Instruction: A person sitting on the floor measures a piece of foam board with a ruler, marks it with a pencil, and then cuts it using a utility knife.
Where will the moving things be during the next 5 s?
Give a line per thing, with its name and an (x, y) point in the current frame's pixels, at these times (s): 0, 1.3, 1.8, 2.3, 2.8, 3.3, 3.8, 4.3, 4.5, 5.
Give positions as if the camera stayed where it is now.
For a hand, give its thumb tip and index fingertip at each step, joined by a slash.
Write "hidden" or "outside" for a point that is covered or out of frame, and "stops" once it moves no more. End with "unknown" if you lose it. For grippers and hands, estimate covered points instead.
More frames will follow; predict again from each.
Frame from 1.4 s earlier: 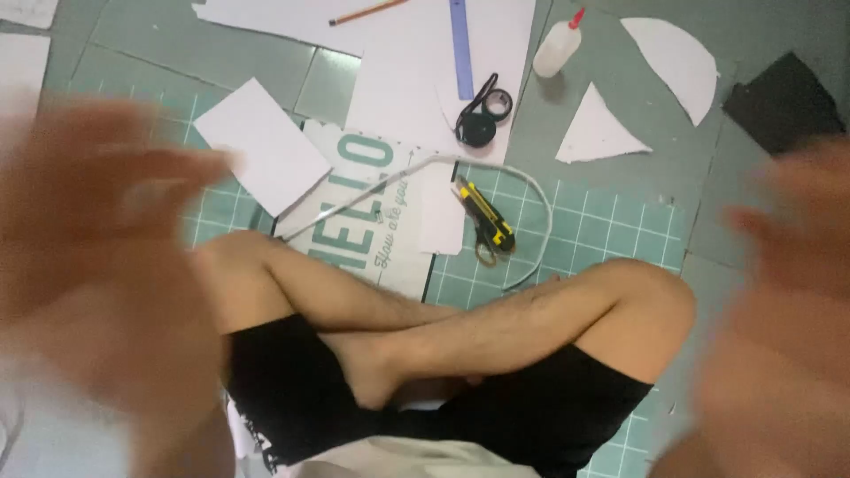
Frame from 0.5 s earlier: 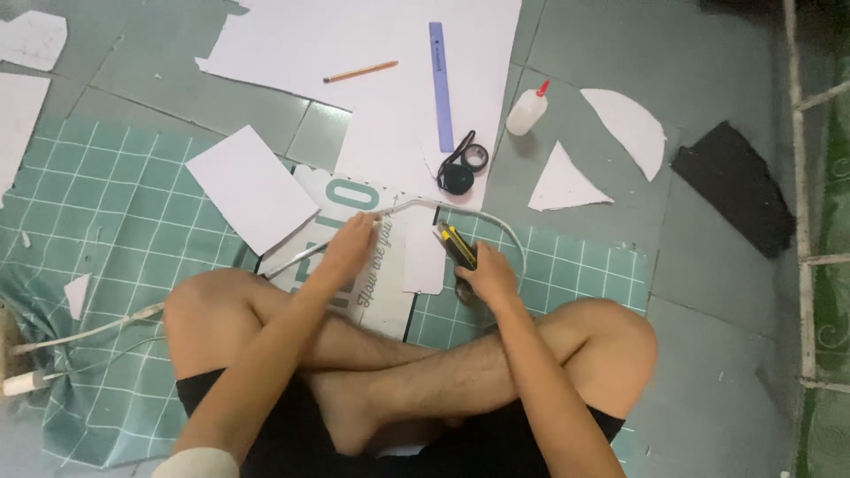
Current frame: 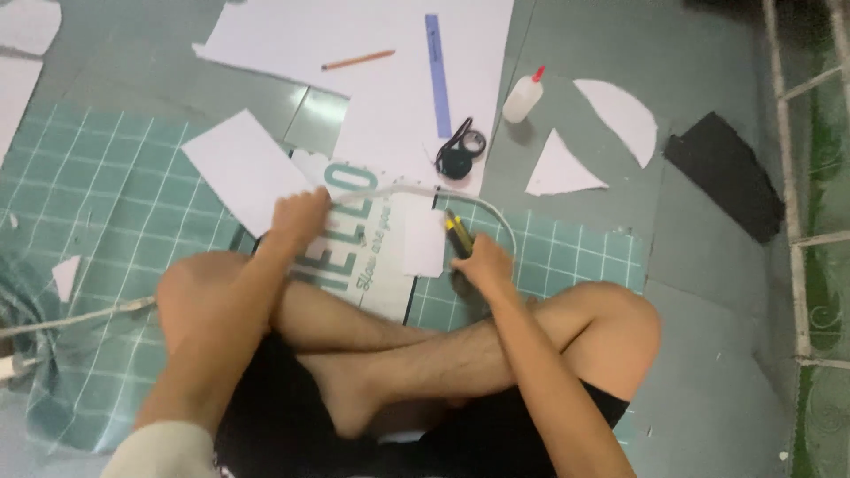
blue plastic ruler: (437, 76) (437, 76) (437, 76) (437, 76) (437, 76) (414, 87) (344, 103) (246, 161) (209, 172) (201, 176)
black tape roll: (471, 142) (468, 125) (401, 127) (401, 127) (401, 127) (371, 135) (301, 149) (245, 191) (225, 206) (181, 238)
black tape measure with strap: (454, 162) (454, 162) (419, 168) (366, 167) (305, 165) (238, 179) (172, 194) stops
small triangular white foam piece: hidden (437, 154) (415, 124) (417, 127) (303, 116) (173, 165) (189, 162) stops
curved grey strip: (405, 189) (380, 169) stops
yellow and black utility knife: (460, 239) (483, 241) stops
left hand: (323, 206)/(318, 206) (436, 135)/(414, 129) (432, 151)/(407, 125) (411, 166)/(393, 125) (321, 147)/(287, 112) (181, 199)/(155, 172) (287, 117)/(307, 137) (269, 178)/(267, 190) (225, 205)/(221, 214) (211, 196)/(188, 195)
right hand: (452, 262)/(477, 245) (458, 140)/(482, 134) (427, 149)/(444, 139) (415, 147)/(426, 145) (424, 130)/(445, 130) (374, 141)/(392, 120) (317, 145)/(331, 127) (288, 204)/(296, 177) (391, 211)/(401, 193) (480, 219)/(485, 224)

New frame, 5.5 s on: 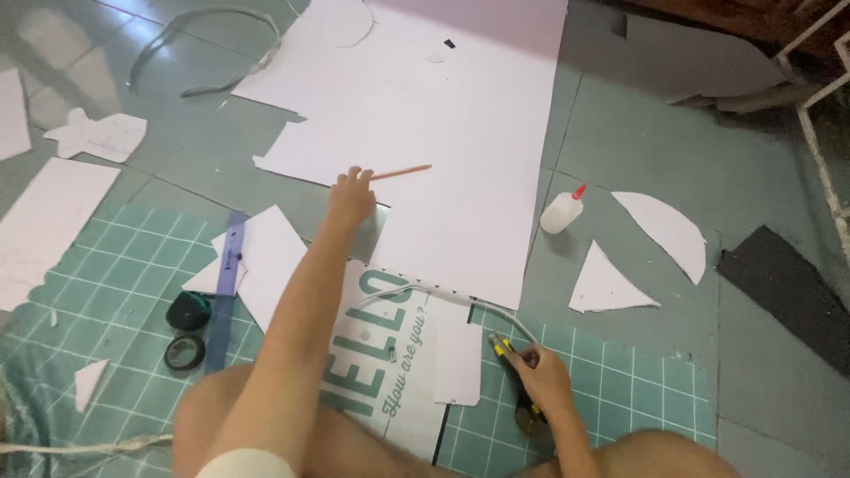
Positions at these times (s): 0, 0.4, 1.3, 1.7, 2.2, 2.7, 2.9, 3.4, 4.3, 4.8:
blue plastic ruler: (227, 289) (227, 289) (227, 289) (231, 284) (233, 278) (478, 243) (503, 239) (510, 231) (522, 231) (525, 237)
orange pencil: (397, 173) (405, 185) (519, 343) (519, 343) (516, 341) (557, 294) (551, 302) (518, 304) (553, 289) (539, 289)
left hand: (369, 194)/(370, 173) (375, 191)/(375, 187) (336, 311)/(324, 293) (230, 325)/(206, 313) (220, 311)/(205, 326) (463, 281)/(458, 276) (489, 265)/(486, 262) (498, 274)/(489, 264) (515, 293)/(501, 257) (491, 304)/(462, 299)
right hand: (511, 357)/(520, 364) (508, 348)/(517, 360) (507, 327)/(487, 342) (505, 328)/(486, 344) (507, 323)/(494, 349) (544, 296)/(539, 302) (539, 309)/(537, 320) (521, 312)/(517, 326) (543, 296)/(534, 301) (529, 300)/(531, 302)

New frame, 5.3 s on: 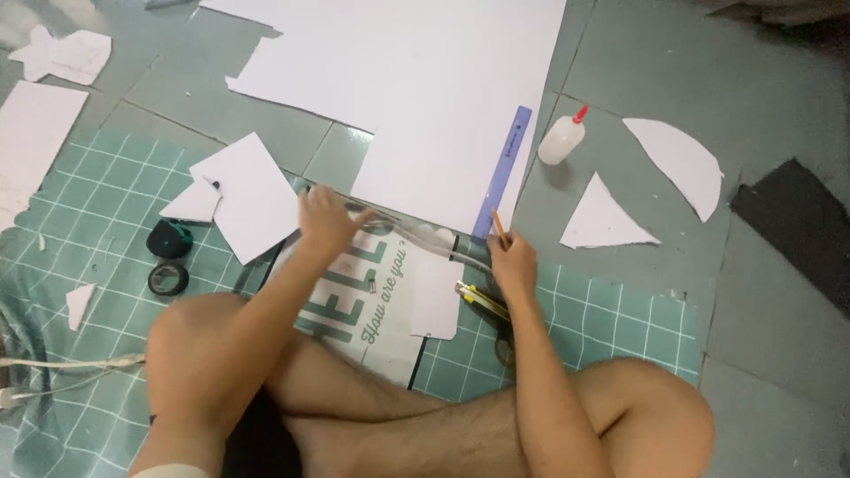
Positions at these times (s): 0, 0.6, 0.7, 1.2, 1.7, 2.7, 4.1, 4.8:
blue plastic ruler: (502, 173) (496, 177) (495, 176) (492, 191) (430, 197) (438, 228) (396, 230) (461, 249)
orange pencil: (501, 232) (486, 206) (484, 206) (469, 217) (403, 197) (541, 243) (493, 219) (557, 246)
curved grey strip: (379, 219) (376, 224) (377, 227) (375, 244) (383, 244) (399, 243) stops
white bag printed HELLO: (356, 292) (338, 296) (335, 296) (338, 307) (351, 305) stops
left hand: (378, 211)/(338, 190) (373, 223)/(363, 212) (375, 225)/(367, 210) (368, 233)/(356, 240) (358, 193)/(365, 201) (351, 206)/(352, 204) (386, 189)/(391, 181) (362, 205)/(360, 203)
right hand: (490, 235)/(499, 240) (471, 225)/(499, 218) (468, 228)/(497, 220) (456, 234)/(463, 241) (374, 191)/(378, 197) (528, 249)/(533, 256) (483, 232)/(468, 239) (538, 243)/(534, 255)

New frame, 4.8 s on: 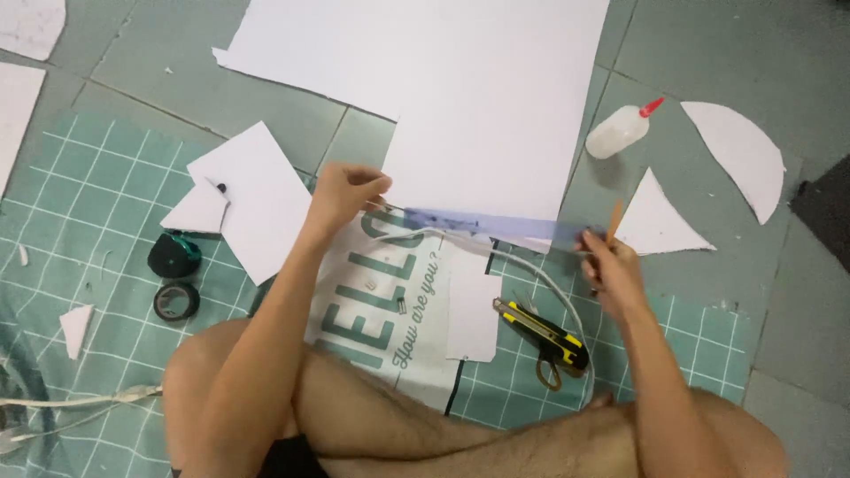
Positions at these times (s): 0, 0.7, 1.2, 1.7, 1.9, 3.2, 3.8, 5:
blue plastic ruler: (498, 227) (464, 213) (463, 201) (469, 202) (468, 203) (464, 211) stops
orange pencil: (612, 228) (570, 224) (557, 223) (563, 220) (561, 218) (556, 222) (555, 220) (563, 219)
left hand: (389, 183)/(383, 178) (378, 190)/(377, 177) (373, 201)/(374, 178) (386, 197)/(402, 157) (387, 200)/(399, 162) (378, 201)/(382, 179) (373, 201)/(380, 179) (364, 195)/(372, 174)
right hand: (591, 225)/(584, 238) (550, 230)/(569, 227) (542, 234)/(562, 223) (545, 233)/(562, 224) (542, 231)/(559, 223) (539, 240)/(555, 238) (546, 231)/(555, 229) (549, 233)/(557, 236)

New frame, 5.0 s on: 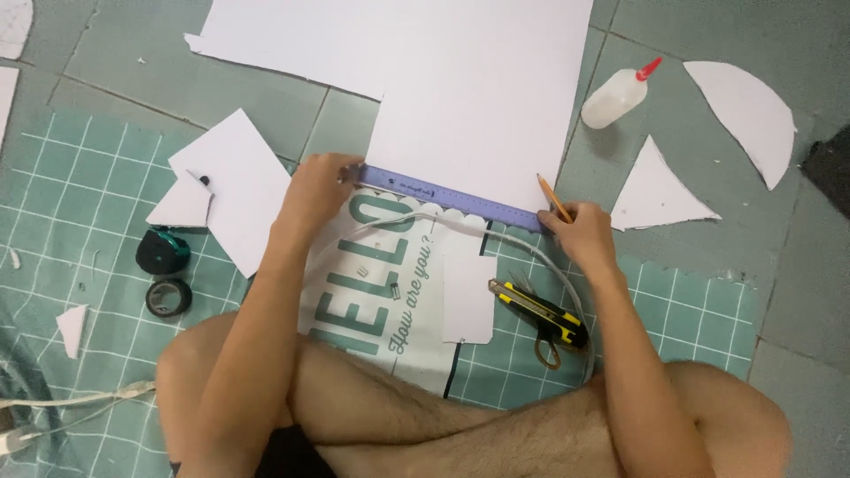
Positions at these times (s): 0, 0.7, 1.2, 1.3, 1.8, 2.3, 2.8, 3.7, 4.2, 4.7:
blue plastic ruler: (452, 198) (452, 197) (441, 196) (442, 197) (434, 150) (405, 77) (389, 132) (541, 145) (562, 134) (542, 143)
orange pencil: (555, 202) (552, 200) (549, 197) (551, 192) (701, 133) (672, 97) (791, 178) (659, 181) (596, 143) (566, 144)
glue bottle with red nozzle: (615, 97) (615, 97) (615, 97) (615, 97) (615, 97) (611, 97) (725, 169) (740, 156) stops
left hand: (350, 185)/(357, 163) (359, 184)/(363, 167) (364, 186)/(357, 168) (364, 188)/(357, 169) (342, 146)/(341, 138) (299, 118)/(305, 118) (282, 102)/(294, 109) (553, 237)/(565, 185) (527, 208)/(534, 166) (495, 219)/(517, 174)
right hand: (542, 217)/(550, 219) (542, 213)/(554, 218) (533, 213)/(545, 220) (539, 209)/(552, 214) (607, 138)/(636, 142) (603, 99)/(646, 107) (707, 160)/(770, 174) (653, 179)/(630, 200) (569, 158)/(573, 167) (543, 172)/(555, 170)

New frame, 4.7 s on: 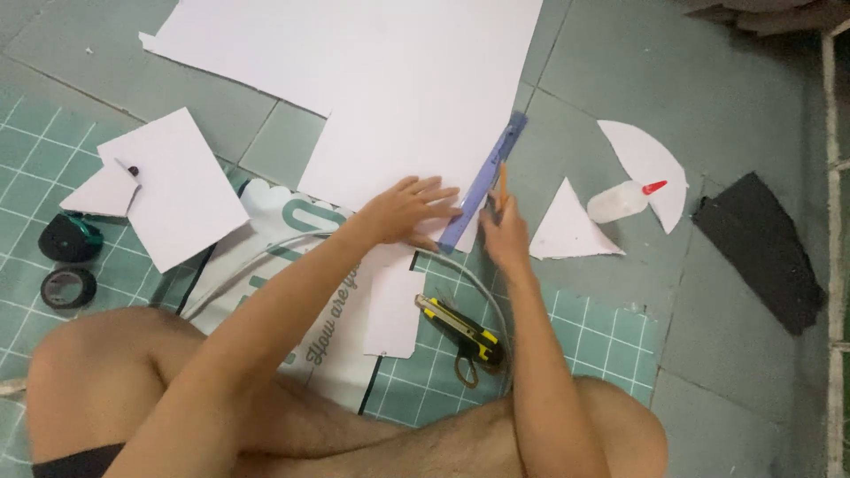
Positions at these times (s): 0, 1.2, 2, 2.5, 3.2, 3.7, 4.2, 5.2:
blue plastic ruler: (482, 183) (490, 167) (482, 178) (481, 182) (482, 187) (481, 187) stops
orange pencil: (502, 186) (530, 176) (527, 189) (528, 190) (553, 179) (584, 151) (550, 110) (546, 103)
left hand: (437, 251)/(460, 210) (469, 250)/(483, 197) (483, 228)/(484, 178) (484, 230)/(484, 180) (488, 219)/(485, 171) (487, 215)/(484, 172) (485, 201)/(480, 173) (486, 191)/(485, 170)
right hand: (481, 209)/(493, 208) (500, 195)/(515, 196) (500, 203)/(509, 207) (501, 200)/(508, 208) (550, 195)/(547, 191) (580, 143)/(572, 140) (546, 104)/(532, 109) (541, 95)/(531, 103)

